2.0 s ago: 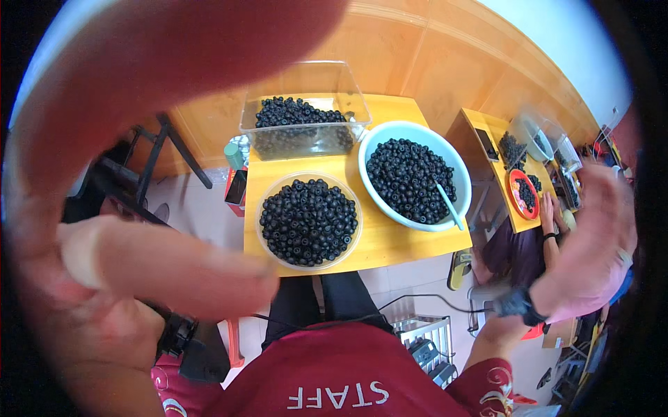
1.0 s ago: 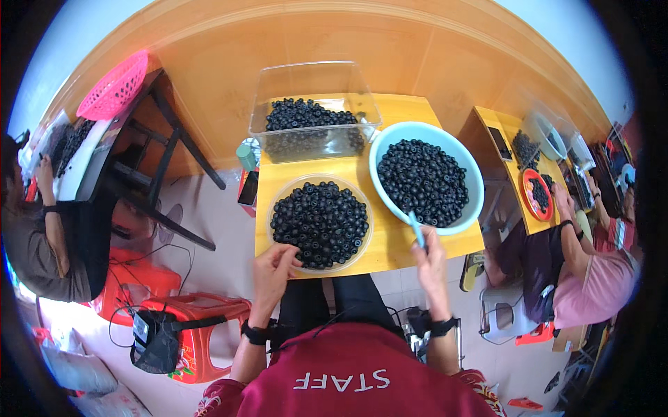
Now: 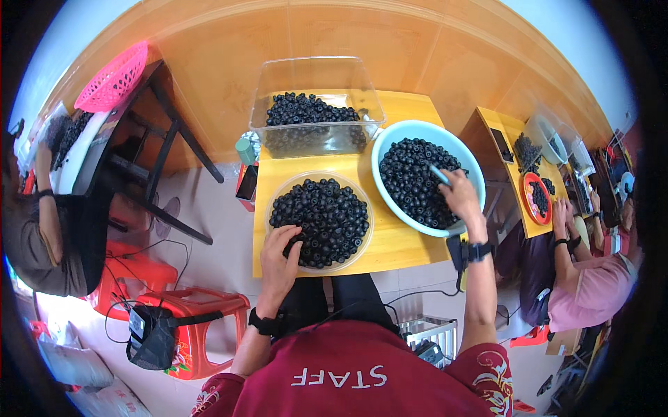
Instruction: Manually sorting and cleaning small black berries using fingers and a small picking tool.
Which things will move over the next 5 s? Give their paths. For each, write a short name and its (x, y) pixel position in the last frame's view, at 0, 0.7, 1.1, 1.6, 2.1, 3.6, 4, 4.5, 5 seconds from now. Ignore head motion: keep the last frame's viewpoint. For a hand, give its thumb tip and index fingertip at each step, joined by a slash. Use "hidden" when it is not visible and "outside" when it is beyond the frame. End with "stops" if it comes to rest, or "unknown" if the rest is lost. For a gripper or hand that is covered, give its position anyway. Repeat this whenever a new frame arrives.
light blue utility knife: (441, 176) (418, 246) (404, 245) (384, 252) (383, 258) (359, 270) (393, 250) (374, 263) (381, 255)
small black berry: hidden hidden hidden (321, 255) (331, 255) (338, 262) (340, 275) (355, 271) (353, 274)
left hand: (299, 245)/(299, 231) (338, 221)/(340, 214) (335, 221)/(337, 208) (314, 253)/(318, 246) (323, 256)/(327, 246) (331, 264)/(330, 259) (335, 279)/(332, 272) (350, 273)/(346, 267) (347, 274)/(345, 268)
right hand: (441, 187)/(441, 171) (419, 248)/(418, 238) (401, 253)/(403, 239) (391, 252)/(369, 252) (386, 261)/(371, 258) (360, 279)/(359, 266) (396, 257)/(397, 249) (355, 277)/(358, 261) (362, 271)/(359, 268)

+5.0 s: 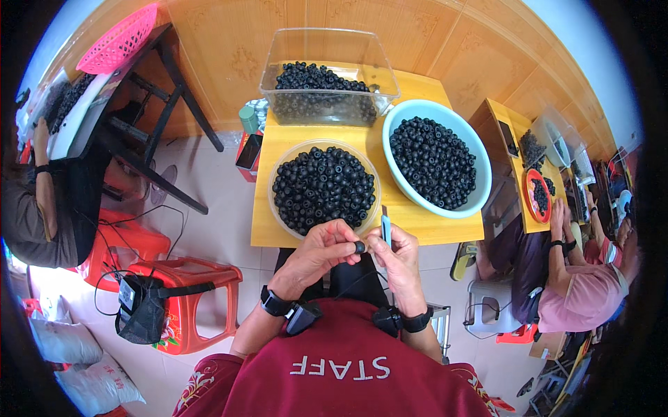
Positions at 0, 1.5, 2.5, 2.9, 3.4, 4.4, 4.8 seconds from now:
light blue utility knife: (386, 230) (383, 248) (374, 248) (385, 240) (444, 201) (401, 231) (390, 237)
small black berry: (359, 247) (359, 246) (358, 257) (369, 255) (432, 203) hidden hidden
left hand: (353, 247)/(351, 240) (354, 245)/(351, 237) (352, 256)/(350, 246) (362, 254)/(359, 244) (326, 213)/(326, 204) (320, 212)/(331, 203) (322, 214)/(336, 206)
right hand: (368, 245)/(365, 241) (366, 254)/(370, 238) (362, 257)/(359, 252) (376, 251)/(370, 248) (429, 207)/(434, 199) (395, 235)/(396, 228) (385, 241)/(388, 233)

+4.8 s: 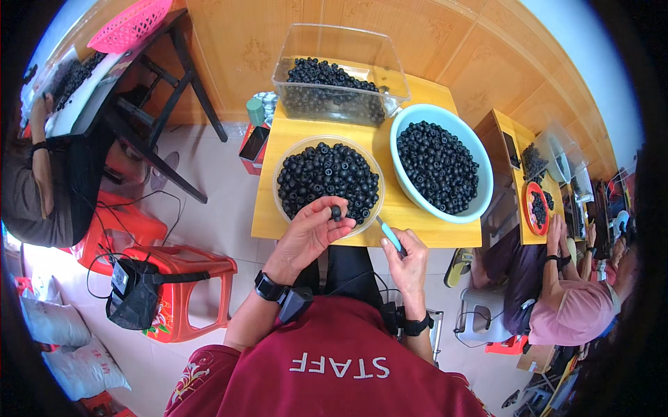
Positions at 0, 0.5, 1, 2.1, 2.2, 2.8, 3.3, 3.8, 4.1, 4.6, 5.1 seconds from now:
light blue utility knife: (391, 237) (388, 238) (370, 247) (398, 234) (397, 236) (373, 242) (416, 223) (450, 196) (447, 210) (406, 232) (382, 242)
small black berry: (336, 213) (350, 226) (356, 230) (353, 238) (355, 239) (355, 255) (401, 221) hidden hidden hidden hidden
small black berry: hidden hidden hidden hidden hidden hidden hidden hidden hidden (341, 210) (348, 228)
left hand: (328, 208)/(341, 201) (344, 228)/(350, 216) (348, 231)/(351, 221) (348, 240)/(349, 233) (349, 239)/(350, 232) (351, 255)/(349, 244) (340, 229)/(339, 220) (328, 211)/(331, 202) (339, 216)/(344, 208) (341, 214)/(343, 205) (343, 231)/(346, 221)
right hand: (386, 241)/(389, 232) (386, 244)/(387, 230) (370, 252)/(371, 239) (395, 238)/(396, 226) (392, 239)/(394, 227) (362, 255)/(359, 249) (403, 229)/(407, 220) (443, 199)/(451, 191) (439, 212)/(443, 205) (398, 235)/(401, 227) (376, 245)/(377, 237)

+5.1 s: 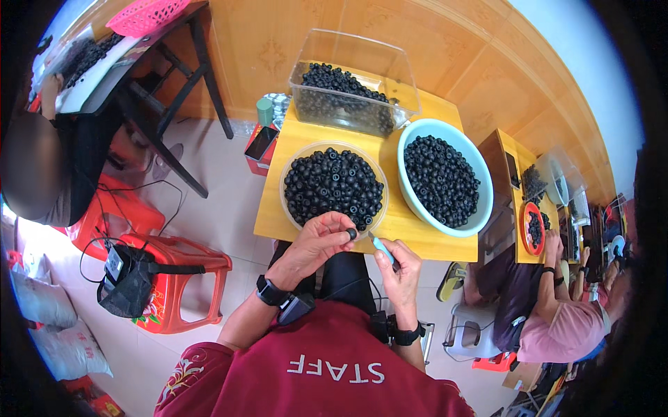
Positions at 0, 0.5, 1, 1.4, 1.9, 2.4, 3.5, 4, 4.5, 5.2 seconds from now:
light blue utility knife: (383, 249) (371, 253) (371, 254) (399, 243) (374, 261) (375, 260) (433, 229) (471, 218) (397, 238) (390, 247)
small black berry: (352, 232) (355, 238) (354, 241) (356, 248) (359, 246) (357, 245) (422, 229) hidden hidden hidden
left hand: (347, 235)/(350, 226) (349, 239)/(351, 230) (347, 242)/(347, 236) (351, 248)/(351, 241) (352, 247)/(352, 239) (350, 246)/(350, 238) (337, 225)/(340, 212) (348, 227)/(350, 216) (348, 232)/(345, 217) (345, 239)/(347, 225)
right hand: (377, 252)/(379, 244) (366, 259)/(371, 250) (367, 258)/(370, 248) (396, 245)/(396, 239) (370, 267)/(374, 256) (371, 267)/(376, 256) (423, 232)/(427, 227) (466, 220)/(473, 217) (391, 242)/(394, 235) (382, 250)/(384, 245)

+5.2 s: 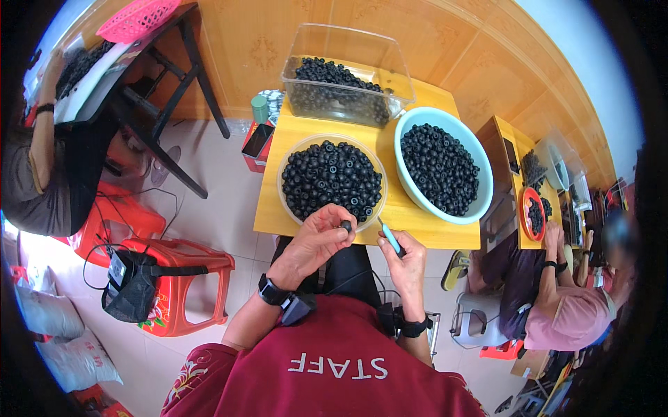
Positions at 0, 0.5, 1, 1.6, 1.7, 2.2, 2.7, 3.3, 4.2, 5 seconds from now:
light blue utility knife: (390, 238) (376, 247) (373, 248) (379, 243) (393, 225) (391, 242) (376, 245) (484, 171) (406, 232) (368, 239)
small black berry: (345, 226) (356, 233) (354, 235) (360, 234) (363, 250) (367, 242) (359, 253) hidden hidden hidden
small black berry: hidden hidden hidden hidden hidden hidden hidden hidden (344, 192) (349, 223)
left hand: (344, 231)/(346, 217) (348, 234)/(356, 221) (348, 234)/(349, 227) (353, 237)/(352, 232) (356, 243)/(354, 237) (360, 237)/(356, 231) (354, 252)/(351, 242) (328, 211)/(324, 207) (343, 197)/(348, 185) (341, 224)/(346, 214)
right hand: (382, 241)/(385, 236) (372, 253)/(374, 244) (369, 255)/(372, 245) (377, 247)/(379, 239) (392, 236)/(395, 229) (371, 250)/(376, 234) (360, 256)/(360, 248) (461, 174)/(469, 162) (394, 234)/(394, 229) (364, 242)/(367, 237)

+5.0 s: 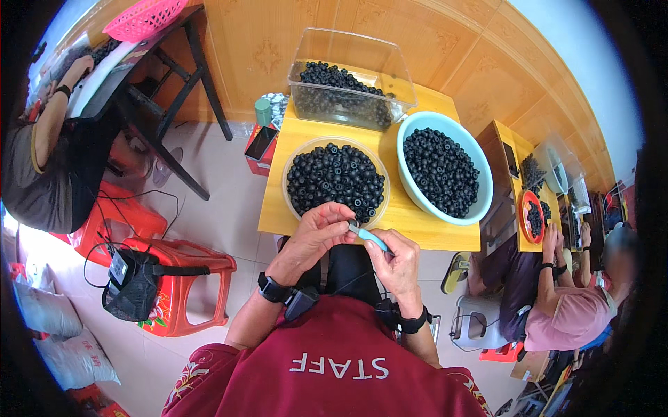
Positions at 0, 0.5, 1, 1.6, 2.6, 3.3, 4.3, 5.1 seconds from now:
light blue utility knife: (372, 239) (370, 238) (396, 232) (374, 236) (469, 194) (392, 231) (368, 235) (365, 235)
small black berry: (353, 223) (351, 225) (355, 236) (356, 252) hidden hidden hidden hidden
small black berry: hidden hidden hidden hidden hidden (344, 210) (351, 222) (350, 225)
left hand: (346, 224)/(350, 214) (345, 226)/(345, 221) (349, 236)/(349, 229) (351, 251)/(349, 238) (324, 193)/(322, 183) (343, 212)/(341, 200) (345, 222)/(347, 213) (343, 226)/(343, 221)
right hand: (368, 242)/(370, 237) (368, 242)/(370, 237) (386, 235)/(388, 228) (359, 250)/(356, 245) (455, 193)/(462, 183) (380, 233)/(380, 226) (366, 239)/(368, 231) (365, 238)/(365, 231)

